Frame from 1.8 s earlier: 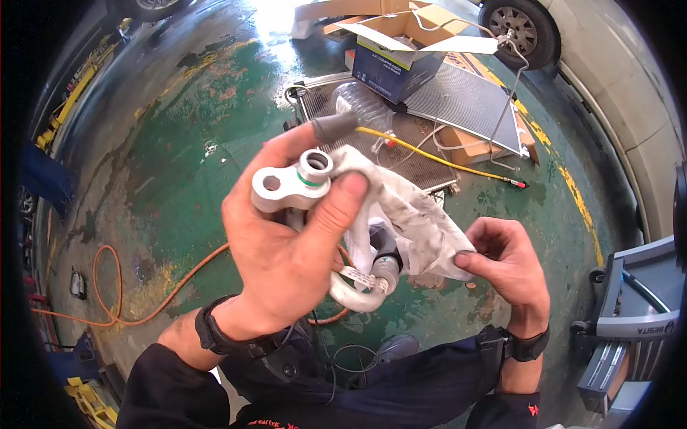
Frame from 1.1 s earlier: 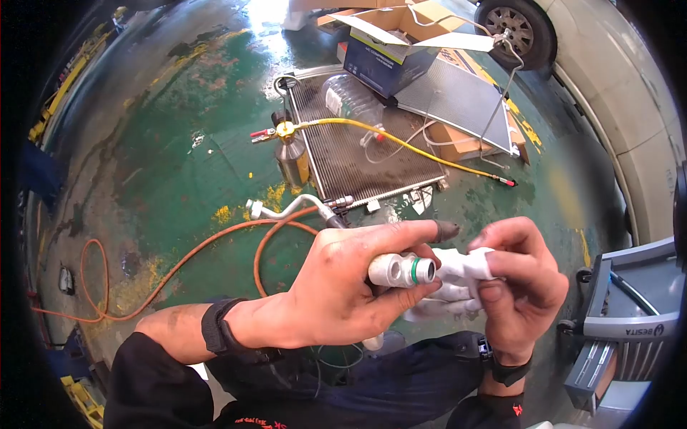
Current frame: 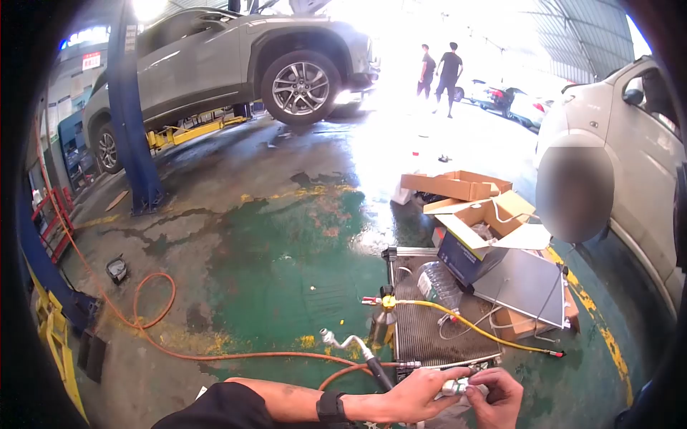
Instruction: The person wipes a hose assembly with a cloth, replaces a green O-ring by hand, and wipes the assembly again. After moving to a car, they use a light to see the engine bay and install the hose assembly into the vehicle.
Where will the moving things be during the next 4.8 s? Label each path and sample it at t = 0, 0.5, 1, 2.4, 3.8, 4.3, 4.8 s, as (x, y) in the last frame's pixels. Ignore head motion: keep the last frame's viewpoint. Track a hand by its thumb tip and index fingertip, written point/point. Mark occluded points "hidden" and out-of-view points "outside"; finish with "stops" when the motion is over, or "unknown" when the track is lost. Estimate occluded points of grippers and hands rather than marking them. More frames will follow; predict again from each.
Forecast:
AC hose assembly with aluminum ends: (380, 373) (381, 377) (373, 381) (377, 425) (400, 381) (396, 363) (431, 355)
left hand: (460, 397)/(471, 368) (458, 397)/(468, 367) (455, 399)/(467, 367) (457, 405)/(467, 374) (440, 419)/(467, 384) (428, 407)/(468, 367) (458, 387)/(476, 343)
right hand: (469, 389)/(476, 377) (475, 398)/(476, 388) (465, 398)/(469, 387) (467, 403)/(466, 394) (458, 417)/(465, 405) (460, 405)/(461, 403) (495, 400)/(480, 399)

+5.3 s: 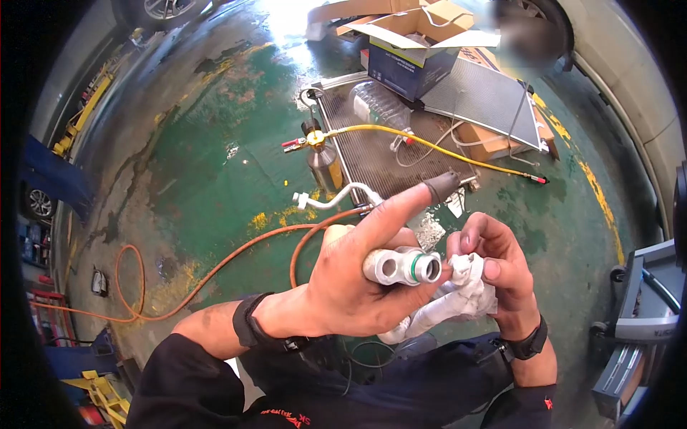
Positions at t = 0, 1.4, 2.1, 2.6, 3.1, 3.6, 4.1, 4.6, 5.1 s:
AC hose assembly with aluminum ends: (392, 263) (426, 221) (374, 230) (369, 310) (366, 310) (355, 327) (362, 329) (297, 239) (288, 254)
stained white cloth: (456, 295) (446, 191) (444, 262) (453, 250) (453, 254) (461, 273) (439, 278) (436, 292) (446, 295)
left hand: (435, 277)/(428, 175) (279, 138)/(305, 121) (406, 216)/(388, 203) (421, 271)/(428, 202) (419, 229)/(417, 209) (428, 256)/(429, 226) (420, 270)/(435, 233) (411, 264)/(419, 229) (394, 275)/(422, 239)
right hand: (493, 269)/(463, 244) (460, 188)/(463, 156) (465, 231)/(468, 189) (472, 257)/(499, 165) (476, 267)/(481, 261) (502, 267)/(489, 241) (438, 290)/(446, 272) (429, 296)/(424, 269) (440, 287)/(445, 270)

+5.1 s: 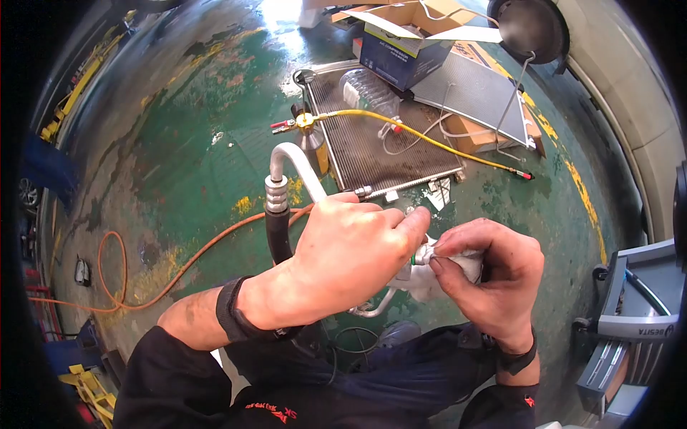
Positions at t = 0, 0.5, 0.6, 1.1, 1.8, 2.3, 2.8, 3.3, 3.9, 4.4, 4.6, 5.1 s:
AC hose assembly with aluminum ends: (278, 231) (282, 234) (277, 235) (283, 233) (282, 232) (274, 242) (279, 244) (268, 237) (257, 234) (263, 228) (282, 223) (301, 176)
stained white cloth: (442, 272) (439, 272) (439, 273) (424, 279) (416, 259) (416, 283) (426, 302) (424, 242) (382, 315) (408, 302) (408, 311) (436, 279)
left hand: (386, 255)/(416, 218) (391, 255)/(418, 221) (389, 255)/(415, 222) (386, 257)/(409, 227) (370, 250)/(407, 219) (380, 256)/(403, 226) (381, 267)/(405, 240) (370, 258)/(391, 235) (380, 270)/(416, 232) (385, 256)/(418, 210) (394, 242)/(431, 187) (407, 218)/(422, 155)
right hand: (436, 265)/(442, 247) (438, 260)/(444, 241) (435, 259)/(443, 241) (433, 270)/(438, 251) (437, 267)/(432, 238) (427, 258)/(432, 244) (411, 280)/(410, 290) (421, 281)/(421, 270) (403, 295)/(401, 279) (408, 266)/(394, 285) (431, 245)/(396, 268) (460, 230)/(427, 239)

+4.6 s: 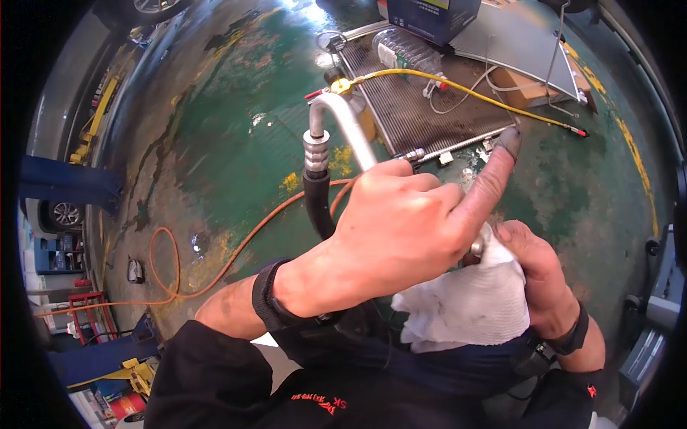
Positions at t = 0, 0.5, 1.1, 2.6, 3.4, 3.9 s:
AC hose assembly with aluminum ends: (318, 204) (332, 146) (329, 180) (337, 200) (329, 216) (329, 225)
stained white cloth: (470, 302) (504, 262) (490, 237) (508, 254) (475, 276) (482, 272)
left hand: (454, 216)/(495, 147) (469, 186)/(480, 105) (450, 188)/(457, 121) (463, 231)/(476, 199) (452, 247)/(470, 198) (448, 250)/(470, 206)
right hand: (499, 220)/(457, 249) (530, 200)/(493, 211) (544, 202)/(504, 132) (511, 250)/(538, 208) (488, 261)/(489, 236) (493, 251)/(499, 232)

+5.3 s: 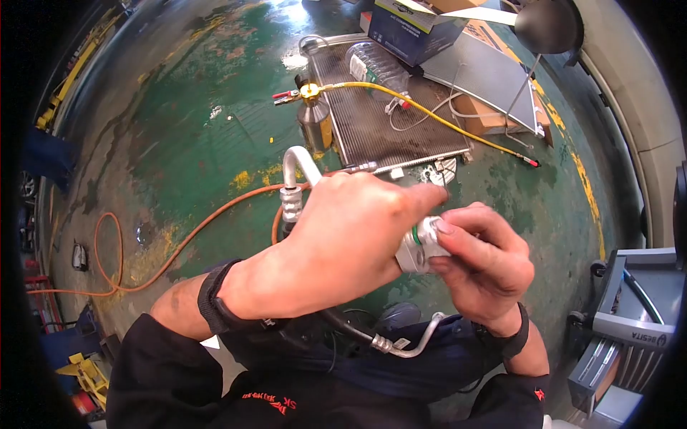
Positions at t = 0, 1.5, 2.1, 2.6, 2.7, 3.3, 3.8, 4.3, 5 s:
AC hose assembly with aluminum ends: (291, 220) (275, 228) (271, 222) (271, 181) (273, 170) (325, 276) (335, 281) (378, 307) (391, 311)
stained white cloth: (436, 241) (473, 253) (457, 291) (460, 282) (472, 299) (510, 128) (463, 85) stops
left hand: (408, 245)/(427, 198) (402, 259)/(433, 209) (399, 249)/(432, 209) (404, 197)/(439, 161) (407, 175)/(427, 139) (399, 166)/(405, 130) (403, 168)/(405, 142) (446, 223)/(449, 200) (450, 250)/(450, 224)
right hand: (423, 261)/(428, 234) (467, 272)/(448, 261) (446, 263)/(457, 244) (484, 238)/(450, 237) (545, 236)/(507, 216) (585, 72)/(575, 65) (503, 50)/(488, 38) (408, 297)/(436, 166) (410, 296)/(458, 177)

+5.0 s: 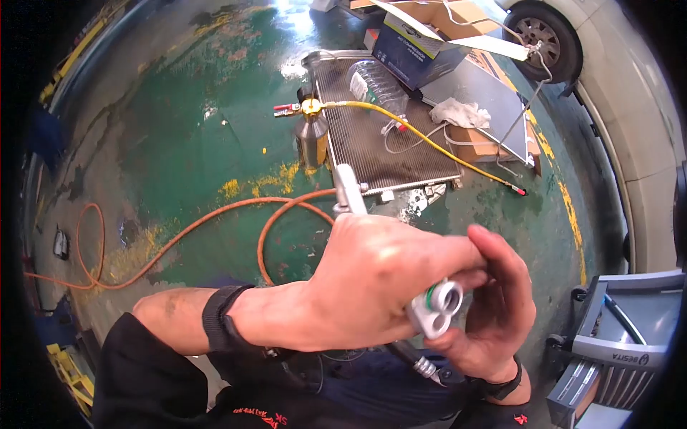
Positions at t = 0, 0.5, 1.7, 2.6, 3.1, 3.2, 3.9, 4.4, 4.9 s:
AC hose assembly with aluminum ends: (399, 345) (414, 311) (383, 274) (369, 283) (379, 212) (380, 197) (477, 262) (453, 306) (445, 297)
left hand: (456, 290)/(459, 267) (461, 294)/(467, 267) (431, 181)/(440, 153) (437, 170)/(429, 133) (294, 55)/(290, 32) (265, 43)/(266, 21) (403, 125)/(370, 19) (491, 228)/(477, 99) (482, 217)/(455, 110)
right hand: (419, 333)/(471, 223) (413, 328)/(471, 242) (467, 262)/(482, 229) (421, 273)/(430, 232) (383, 279)/(387, 253) (405, 241)/(416, 209) (528, 244)/(516, 211) (504, 286)/(488, 265) (464, 315)/(509, 259)

